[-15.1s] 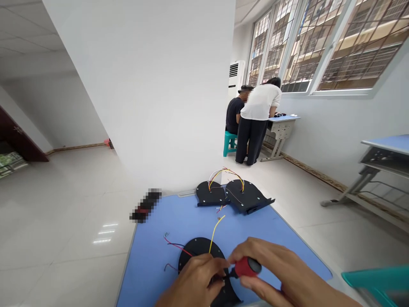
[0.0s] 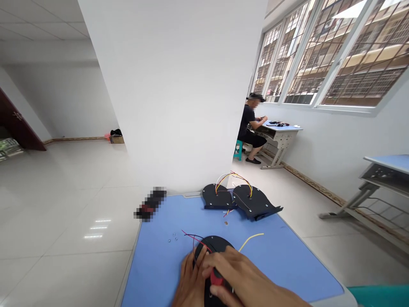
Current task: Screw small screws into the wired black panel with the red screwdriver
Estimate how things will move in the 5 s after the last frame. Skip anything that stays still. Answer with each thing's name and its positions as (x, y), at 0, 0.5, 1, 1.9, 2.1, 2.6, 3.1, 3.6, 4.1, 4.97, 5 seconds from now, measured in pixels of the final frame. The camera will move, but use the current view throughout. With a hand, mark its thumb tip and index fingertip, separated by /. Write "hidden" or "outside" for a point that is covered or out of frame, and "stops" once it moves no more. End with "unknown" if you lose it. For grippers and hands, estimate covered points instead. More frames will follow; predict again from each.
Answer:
red and black screwdriver: (217, 278) hidden hidden (221, 243) (215, 245) (198, 241) hidden hidden hidden (192, 245) (192, 244)
wired black panel: (215, 266) (221, 255) (221, 255) (221, 255) (221, 255) (216, 264) (220, 269) (221, 270) (224, 268) stops
left hand: (213, 286)/(212, 256) (166, 242)/(169, 239) (193, 251)/(195, 250) (192, 254)/(196, 250) (192, 253)/(197, 249) (194, 254)/(199, 250) (197, 262)/(194, 248) (202, 263)/(199, 250) stops

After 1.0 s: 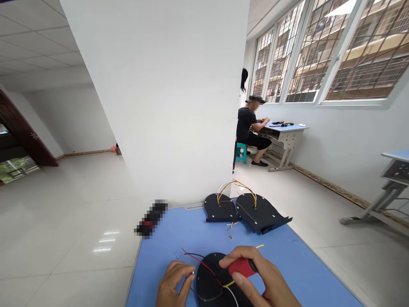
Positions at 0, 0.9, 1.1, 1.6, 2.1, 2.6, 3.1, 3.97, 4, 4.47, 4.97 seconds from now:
red and black screwdriver: hidden (220, 268) (213, 270) (196, 263) hidden hidden hidden (190, 268) (190, 267) hidden hidden
wired black panel: (219, 283) (219, 283) (219, 283) (211, 295) (219, 299) (219, 301) (223, 298) (223, 301) (223, 301) (221, 297) (219, 298)
left hand: (193, 274)/(196, 272) (193, 276)/(198, 271) (193, 275)/(199, 271) (196, 276)/(202, 270) (200, 284)/(197, 268) (206, 286)/(202, 270) (203, 287)/(200, 271) (205, 285)/(201, 272) stops

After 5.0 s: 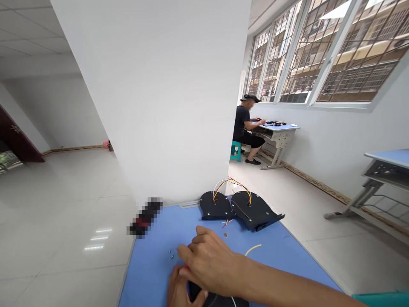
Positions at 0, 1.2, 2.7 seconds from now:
red and black screwdriver: hidden (254, 245) (231, 247)
wired black panel: (216, 299) (227, 287) (227, 287)
left hand: (202, 283)/(197, 269) (167, 250)/(172, 254) (184, 255)/(184, 252)
right hand: (184, 268)/(188, 262) (253, 243)/(243, 238) (231, 245)/(222, 242)

